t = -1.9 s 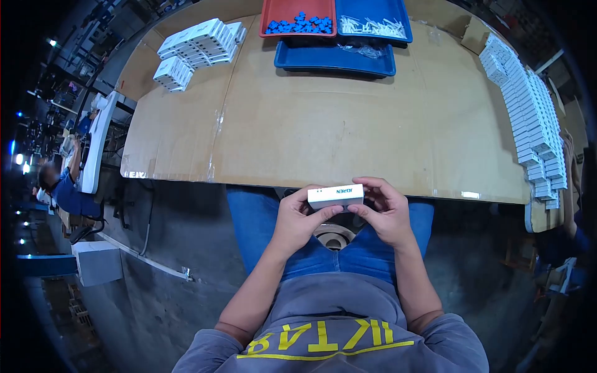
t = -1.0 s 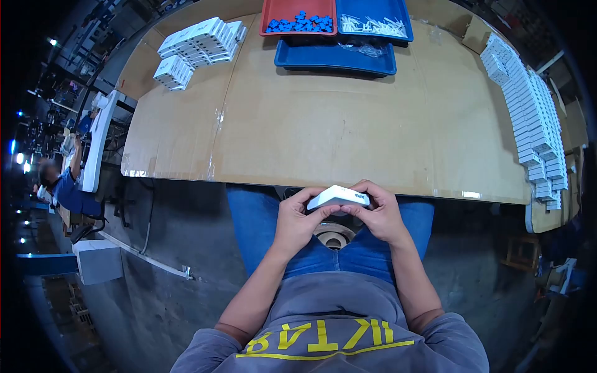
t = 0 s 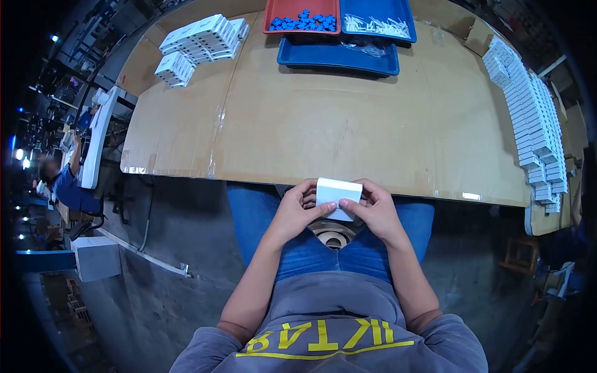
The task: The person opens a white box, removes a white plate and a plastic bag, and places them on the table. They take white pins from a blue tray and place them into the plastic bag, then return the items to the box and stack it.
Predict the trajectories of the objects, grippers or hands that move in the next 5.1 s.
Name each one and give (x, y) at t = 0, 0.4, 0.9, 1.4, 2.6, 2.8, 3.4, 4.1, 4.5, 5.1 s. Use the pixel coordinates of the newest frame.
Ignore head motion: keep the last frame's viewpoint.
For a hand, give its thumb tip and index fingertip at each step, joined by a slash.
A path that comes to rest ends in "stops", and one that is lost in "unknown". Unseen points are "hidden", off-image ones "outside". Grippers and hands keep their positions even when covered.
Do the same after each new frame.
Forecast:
small white printed box: (338, 198) (338, 195) (343, 189) (344, 198) (337, 183) (356, 188) (486, 198) (541, 196) (529, 170) (533, 170)
left hand: (333, 204)/(330, 190) (331, 207)/(329, 193) (330, 200)/(324, 173) (334, 206)/(332, 190) (349, 198)/(334, 175) (366, 220)/(348, 184) (380, 229)/(386, 207) (399, 168)/(399, 152) stops
right hand: (342, 204)/(346, 191) (343, 207)/(347, 188) (349, 204)/(355, 178) (354, 208)/(354, 192) (363, 199)/(373, 167) (344, 217)/(372, 165) (493, 202)/(488, 190) (540, 193)/(541, 199) (524, 165)/(531, 170) (528, 166)/(537, 173)

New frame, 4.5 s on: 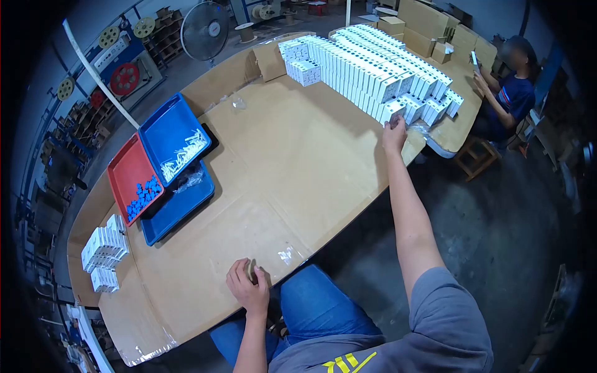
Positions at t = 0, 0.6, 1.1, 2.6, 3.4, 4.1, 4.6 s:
small white printed box: (396, 118) (396, 115) (388, 93) hidden hidden hidden hidden
left hand: (256, 269)/(246, 262) (256, 269)/(247, 262) (256, 268)/(247, 261) (228, 276)/(222, 270) (143, 257)/(138, 252) stops
right hand: (386, 121)/(398, 115) (388, 120)/(403, 112) (379, 97)/(391, 85) (282, 313)/(276, 307) (131, 242)/(132, 238) (99, 222)/(100, 220) (101, 244)/(105, 236)

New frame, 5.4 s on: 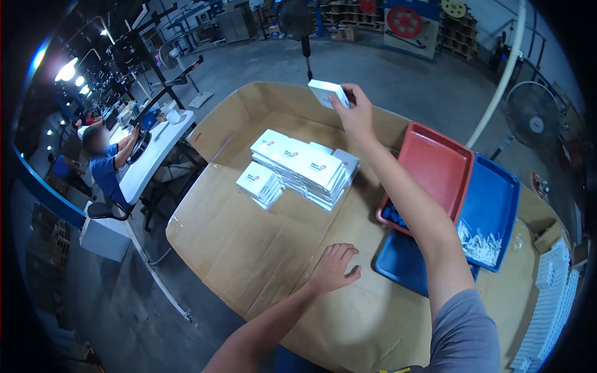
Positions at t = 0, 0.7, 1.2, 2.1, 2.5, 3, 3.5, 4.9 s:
small white printed box: (328, 94) (422, 348) outside outside outside outside (392, 370) outside
left hand: (358, 267)/(357, 252) (364, 275)/(365, 262) (408, 370)/(414, 369) outside outside (389, 370)/(397, 370) (393, 364)/(396, 346) outside/(411, 352)
right hand: (330, 96)/(338, 88) (436, 338)/(439, 322) outside/(423, 364) outside outside outside/(397, 369) outside/(406, 359) outside/(412, 367)

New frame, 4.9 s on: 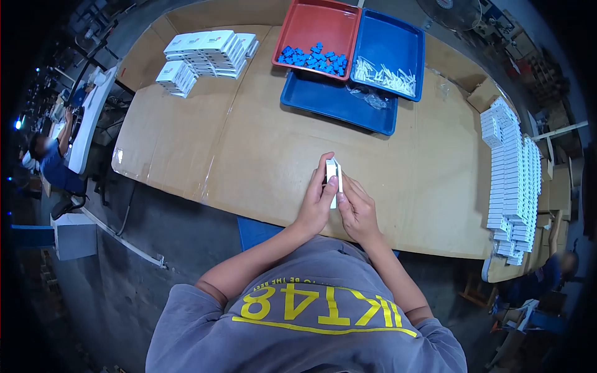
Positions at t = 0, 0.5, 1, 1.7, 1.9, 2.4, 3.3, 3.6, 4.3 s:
small white printed box: (334, 183) (325, 196) (310, 232) (308, 287) (311, 284) (319, 272) (309, 291) (305, 293) (301, 295)
left hand: (335, 178)/(333, 156) (331, 213)/(322, 169) (314, 249)/(310, 206) (298, 302)/(313, 262) (307, 304)/(313, 258) (306, 252)/(330, 250) (297, 271)/(321, 269) (294, 273)/(318, 269) (291, 306)/(306, 265)
right hand: (337, 195)/(339, 170) (335, 199)/(327, 185) (311, 240)/(316, 216) (312, 293)/(314, 270) (313, 290)/(316, 266) (309, 292)/(322, 265) (297, 311)/(310, 285) (294, 315)/(306, 285) (318, 297)/(324, 282)

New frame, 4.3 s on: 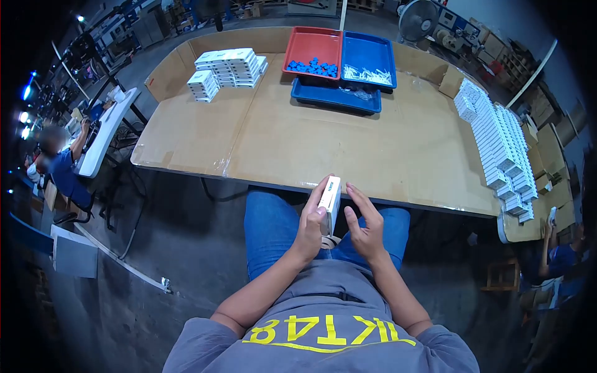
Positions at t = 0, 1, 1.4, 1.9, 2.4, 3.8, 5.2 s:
small white printed box: (329, 205) (340, 247) (336, 240) (337, 213) (340, 195) (348, 184) (332, 174)
left hand: (322, 206)/(330, 179) (352, 267)/(341, 216) (349, 257)/(336, 208) (352, 230)/(334, 187) (355, 207)/(336, 172) (336, 166)/(355, 175) (332, 171)/(329, 169)
right hand: (347, 209)/(349, 189) (341, 252)/(344, 219) (337, 243)/(337, 214) (339, 216)/(338, 194) (342, 197)/(342, 180) (342, 200)/(348, 164) (340, 187)/(341, 170)

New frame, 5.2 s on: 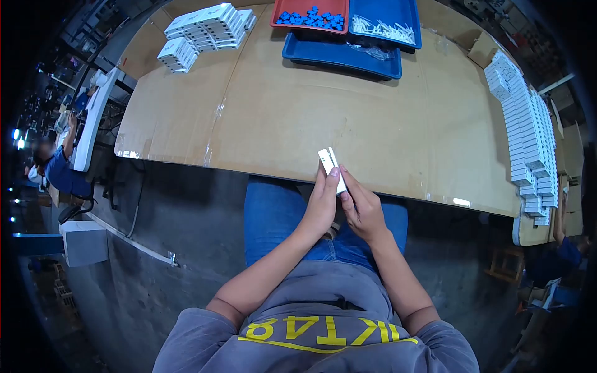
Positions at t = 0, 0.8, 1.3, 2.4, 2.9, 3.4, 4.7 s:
small white printed box: (332, 171) (329, 173) (329, 171) (351, 174) (338, 171) (336, 173) (330, 190)
left hand: (332, 170)/(330, 158) (323, 169)/(339, 176) (320, 163)/(339, 172) (346, 182)/(339, 139) (327, 175)/(338, 143) (324, 180)/(336, 146) (323, 201)/(329, 160)
right hand: (341, 192)/(344, 169) (340, 191)/(340, 175) (340, 187)/(340, 175) (352, 184)/(360, 157) (336, 196)/(347, 168) (339, 198)/(346, 170) (333, 195)/(334, 171)

